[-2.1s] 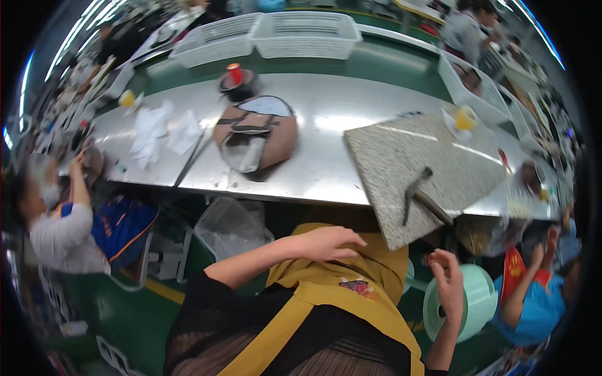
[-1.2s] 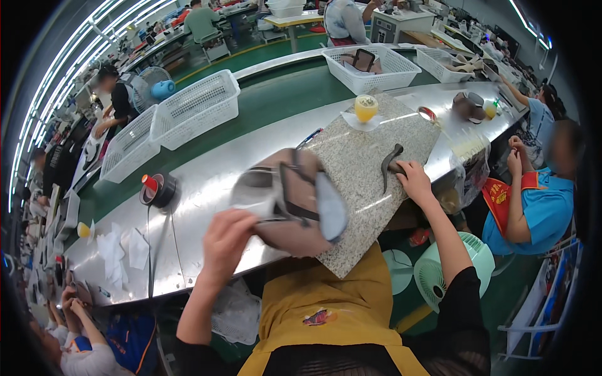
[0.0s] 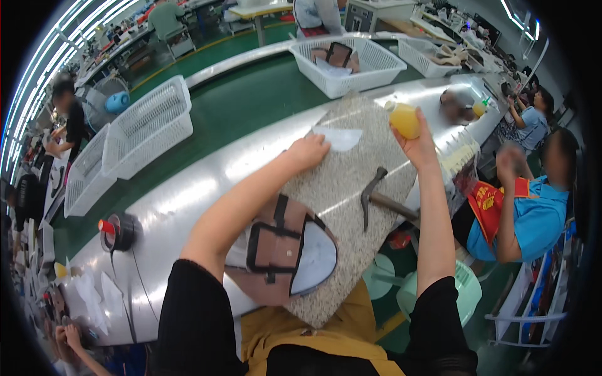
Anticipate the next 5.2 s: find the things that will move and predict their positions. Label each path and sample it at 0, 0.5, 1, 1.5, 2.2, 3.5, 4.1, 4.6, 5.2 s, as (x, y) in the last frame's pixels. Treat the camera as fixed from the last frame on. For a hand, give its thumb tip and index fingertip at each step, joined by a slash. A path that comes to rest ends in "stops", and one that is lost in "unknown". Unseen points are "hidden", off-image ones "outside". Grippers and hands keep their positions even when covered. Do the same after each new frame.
yellow glue bottle: (404, 120) (400, 224) (359, 287) (354, 268) (314, 252) (312, 227) (324, 242) (313, 219) (322, 276)
white toe-shaped sheet: (341, 139) (344, 155) (339, 156) (334, 161) stops
left hand: (314, 156)/(324, 146) (333, 163)/(333, 160) (329, 167)/(332, 160) (298, 228)/(301, 218) (290, 257)/(294, 227) stops
right hand: (418, 110)/(403, 108) (427, 197)/(395, 185) (376, 274)/(367, 244) (354, 268)/(374, 225) (315, 253)/(319, 221) (318, 225)/(316, 191) (328, 246)/(331, 208) (304, 225)/(313, 189) (316, 282)/(318, 244)

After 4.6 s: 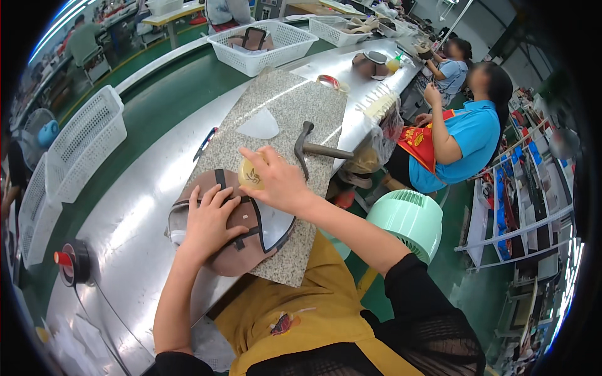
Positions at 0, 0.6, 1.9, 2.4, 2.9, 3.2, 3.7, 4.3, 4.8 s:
brown shoe upper with black straps: (232, 224) (231, 222) (238, 224) (234, 223) (234, 223) (234, 223) (234, 223) (241, 212) (290, 240)
yellow glue bottle: (252, 173) (279, 226) (266, 110) (268, 105) (270, 102) (268, 106) stops
left hand: (243, 231)/(236, 199) (244, 228)/(234, 198) (245, 195)/(235, 172) (244, 152)/(243, 135) (245, 138)/(248, 128) (235, 137)/(238, 127) (180, 232)/(178, 208) (204, 257)/(204, 240) (266, 281)/(255, 272)
right hand: (245, 189)/(244, 150) (275, 240)/(264, 200) (259, 119)/(262, 91) (256, 124)/(257, 95) (262, 118)/(266, 89) (256, 104)/(261, 87) (299, 76)/(296, 68) (338, 198)/(326, 185) (331, 248)/(316, 226)

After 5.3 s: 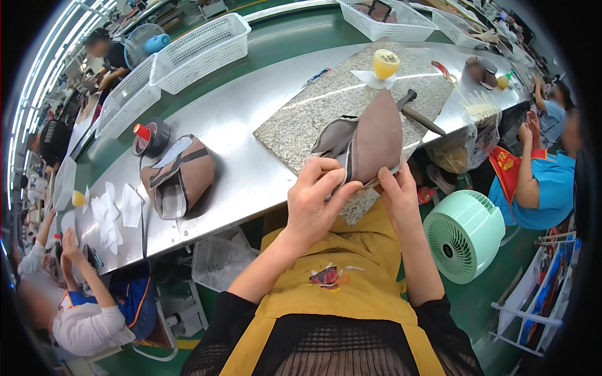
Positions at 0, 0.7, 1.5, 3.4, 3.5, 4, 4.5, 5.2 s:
brown shoe upper with black straps: (365, 141) (351, 139) (393, 263) (363, 253) (362, 250) (365, 235) (365, 232) (360, 233)
left hand: (358, 185)/(346, 176) (321, 145)/(315, 138) (412, 242)/(404, 235) (355, 236)/(353, 229) (353, 229)/(351, 224) (354, 215)/(349, 208) (355, 206)/(356, 200) (352, 212)/(361, 208)
right hand: (380, 170)/(377, 147) (399, 171)/(397, 134) (420, 233)/(409, 233) (379, 235)/(384, 229) (378, 231)/(381, 225) (382, 211)/(384, 209) (377, 208)/(380, 206) (375, 209)/(376, 206)

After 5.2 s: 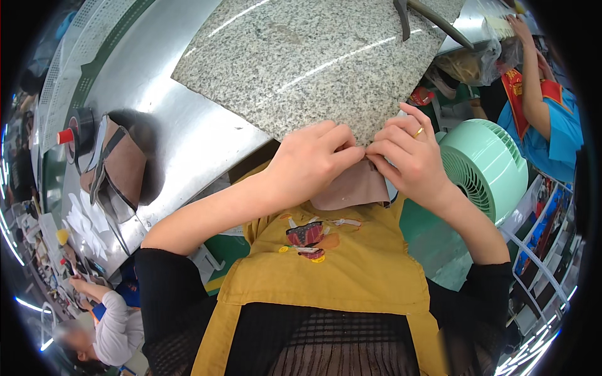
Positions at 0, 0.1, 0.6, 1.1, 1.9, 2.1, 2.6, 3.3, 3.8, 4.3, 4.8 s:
cobbler's hammer: (423, 11) (423, 11) (423, 11) (415, 3) (460, 194) (437, 203) (458, 200) (419, 186) (418, 180) (408, 190) (410, 183)
left hand: (342, 159)/(355, 153) (341, 161)/(357, 154) (341, 160)/(362, 152) (342, 170)/(364, 157) (335, 161)/(362, 152) (335, 160)/(362, 150) (340, 159)/(364, 151) (340, 165)/(356, 156) (332, 160)/(350, 151) (332, 161)/(349, 152) (326, 166)/(343, 159)
right hand: (376, 153)/(377, 150) (385, 148)/(385, 142) (488, 106)/(482, 97) (413, 8)/outside (462, 184)/(444, 178) (430, 195)/(424, 192) (450, 195)/(439, 192) (406, 185)/(397, 162) (406, 178)/(394, 161) (403, 183)/(392, 162) (400, 183)/(387, 163)

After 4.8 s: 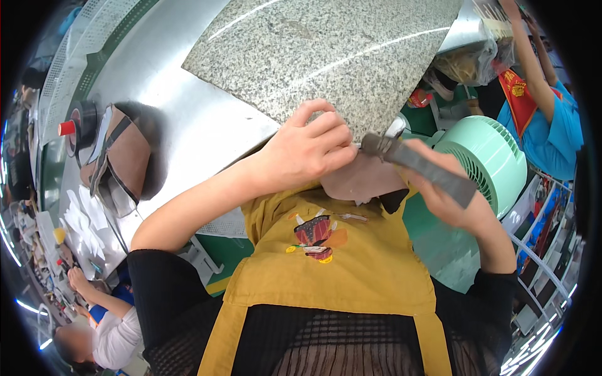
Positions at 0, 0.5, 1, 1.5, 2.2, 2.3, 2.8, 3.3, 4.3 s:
brown shoe upper with black straps: (363, 176) (361, 173) (355, 173) (359, 175) (357, 176) (356, 175) (363, 175) (352, 178) (346, 176)
cobbler's hammer: (420, 169) (421, 163) (399, 172) (407, 167) (394, 170) (389, 177) (422, 171) (398, 188) (382, 194)
left hand: (334, 156)/(352, 149) (328, 154)/(342, 147) (324, 153)/(336, 146) (320, 157)/(332, 150) (316, 159)/(323, 154) (319, 157)/(324, 153) (341, 152)/(345, 149) (322, 163)/(338, 157) (317, 167)/(325, 158)
right hand: (408, 171)/(395, 152) (404, 165)/(393, 151) (390, 183)/(383, 153) (388, 188)/(378, 150) (378, 186)/(368, 151) (375, 185)/(367, 153) (407, 176)/(397, 155) (388, 192)/(378, 161) (371, 189)/(363, 165)

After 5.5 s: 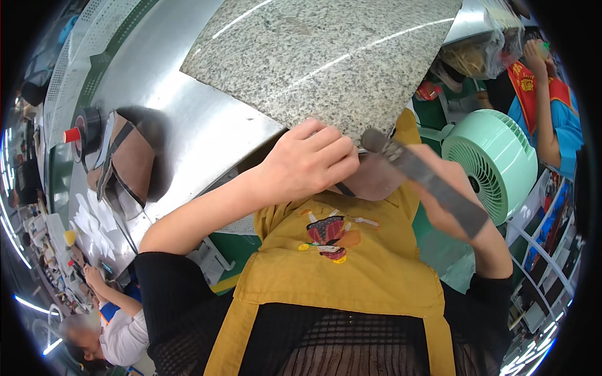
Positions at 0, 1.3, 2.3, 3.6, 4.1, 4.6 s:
brown shoe upper with black straps: (369, 175) (355, 176) (363, 196) (366, 171) (365, 170) (352, 173)
cobbler's hammer: (425, 180) (410, 181) (369, 72) (369, 72) (430, 125) (408, 172)
left hand: (337, 163)/(350, 155) (325, 162)/(338, 154) (344, 196)/(342, 184) (341, 154)/(352, 144) (333, 162)/(352, 148) (330, 159)/(344, 141)
right hand: (407, 185)/(394, 158) (394, 190)/(387, 156) (377, 125)/(368, 98) (394, 123)/(401, 114) (418, 151)/(410, 124) (401, 185)/(386, 142)

